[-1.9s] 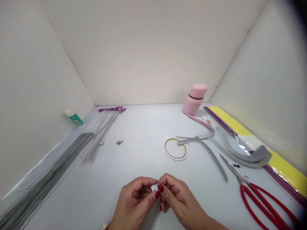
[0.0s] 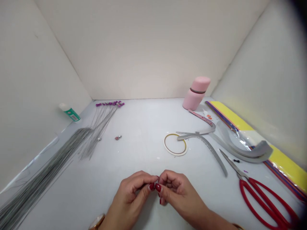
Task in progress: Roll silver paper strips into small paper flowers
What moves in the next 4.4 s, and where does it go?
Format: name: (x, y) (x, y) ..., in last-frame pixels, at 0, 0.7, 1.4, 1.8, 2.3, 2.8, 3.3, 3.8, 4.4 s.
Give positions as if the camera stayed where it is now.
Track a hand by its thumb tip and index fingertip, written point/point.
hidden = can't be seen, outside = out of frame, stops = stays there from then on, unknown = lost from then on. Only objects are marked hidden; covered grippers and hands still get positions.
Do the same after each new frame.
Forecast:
small folded silver paper piece: (156, 183) (156, 191) (154, 193) (156, 186) (154, 183) (155, 183) (155, 183) (153, 187) (155, 184)
left hand: (154, 185)/(165, 182) (155, 184)/(165, 182) (156, 184)/(159, 191) (157, 193)/(163, 177) (152, 188)/(162, 173) (154, 180)/(156, 191) (156, 180)/(156, 189) (156, 186)/(153, 192) (153, 181)/(156, 188)
right hand: (154, 185)/(160, 191) (155, 184)/(160, 194) (152, 193)/(158, 190) (155, 183)/(161, 187) (157, 178)/(160, 190) (159, 188)/(151, 183) (157, 188)/(150, 182) (156, 192)/(150, 192) (157, 188)/(152, 187)

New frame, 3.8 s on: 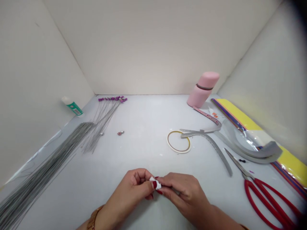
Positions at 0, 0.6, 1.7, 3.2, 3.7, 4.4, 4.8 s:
left hand: (159, 182)/(156, 189) (157, 178)/(160, 185) (159, 178)/(156, 182) (161, 182)/(155, 184) (160, 178)/(157, 182) (158, 173)/(159, 185) (159, 179)/(154, 176)

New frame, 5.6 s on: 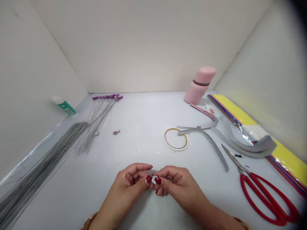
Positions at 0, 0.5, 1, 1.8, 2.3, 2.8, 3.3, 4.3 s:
small folded silver paper piece: (154, 180) (155, 182) (154, 178) (156, 181) (157, 184) (157, 191) stops
left hand: (155, 177)/(153, 169) (154, 182)/(156, 180) (155, 177)/(157, 179) (156, 182)/(162, 183) (154, 186)/(156, 185) (152, 195)/(159, 197) (149, 199)/(161, 198) (150, 199)/(159, 200)
right hand: (155, 180)/(152, 185) (157, 182)/(149, 182) (158, 176)/(156, 177) (156, 174)/(158, 188) (159, 188)/(157, 194) (158, 186)/(159, 204) (161, 195)/(164, 211) (165, 199)/(161, 207)

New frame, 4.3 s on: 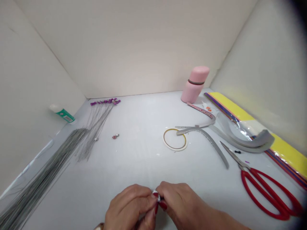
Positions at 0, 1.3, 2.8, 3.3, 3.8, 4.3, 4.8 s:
small folded silver paper piece: (157, 195) (156, 185) (153, 189) (156, 183) (155, 184) (154, 188) (154, 186)
left hand: (150, 202)/(159, 202) (148, 193)/(155, 188) (147, 192)/(152, 191) (147, 190)/(155, 184) (149, 192)/(154, 189) (147, 194)/(152, 196) (147, 191)/(153, 193)
right hand: (167, 202)/(163, 210) (158, 183)/(160, 202) (159, 194)/(149, 181) (162, 189)/(153, 183) (161, 189)/(152, 185) (162, 192)/(153, 190) (160, 190)/(150, 180)

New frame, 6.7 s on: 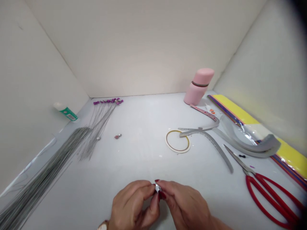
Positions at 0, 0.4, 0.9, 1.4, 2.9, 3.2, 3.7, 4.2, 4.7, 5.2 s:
small folded silver paper piece: (158, 188) (156, 184) (159, 185) (158, 183) (159, 182) (159, 183) (157, 186) (158, 178) (158, 181) (157, 182)
left hand: (150, 196)/(157, 193) (151, 190)/(159, 191) (153, 190)/(161, 184) (153, 190)/(159, 187) (152, 187)/(160, 182) (154, 190)/(160, 187) (152, 190)/(158, 196) (154, 186)/(158, 181) (153, 185)/(163, 184) (153, 188)/(162, 186)
right hand: (167, 193)/(157, 186) (166, 188)/(153, 177) (165, 189)/(156, 184) (165, 187)/(156, 183) (166, 184)/(157, 181) (166, 185)/(158, 181) (166, 187)/(158, 186) (159, 178)/(156, 181) (160, 176)/(158, 194) (164, 186)/(155, 182)

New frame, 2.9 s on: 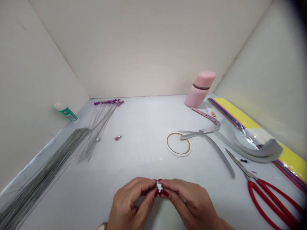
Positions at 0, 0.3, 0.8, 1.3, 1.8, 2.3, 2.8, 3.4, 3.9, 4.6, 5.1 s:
left hand: (152, 192)/(160, 187) (154, 195)/(161, 192) (153, 195)/(158, 201) (155, 191)/(159, 186) (153, 190)/(164, 189) (153, 193)/(162, 191) (155, 190)/(161, 188) (153, 196)/(160, 193) (153, 196)/(160, 197) (152, 190)/(157, 187) (152, 190)/(159, 186)
right hand: (167, 190)/(158, 186) (166, 190)/(158, 186) (167, 193)/(159, 191) (160, 183)/(157, 185) (161, 181)/(159, 199) (165, 191)/(155, 187) (164, 193)/(154, 187) (165, 193)/(156, 189) (166, 193)/(154, 191) (166, 190)/(156, 182) (167, 189)/(158, 186)

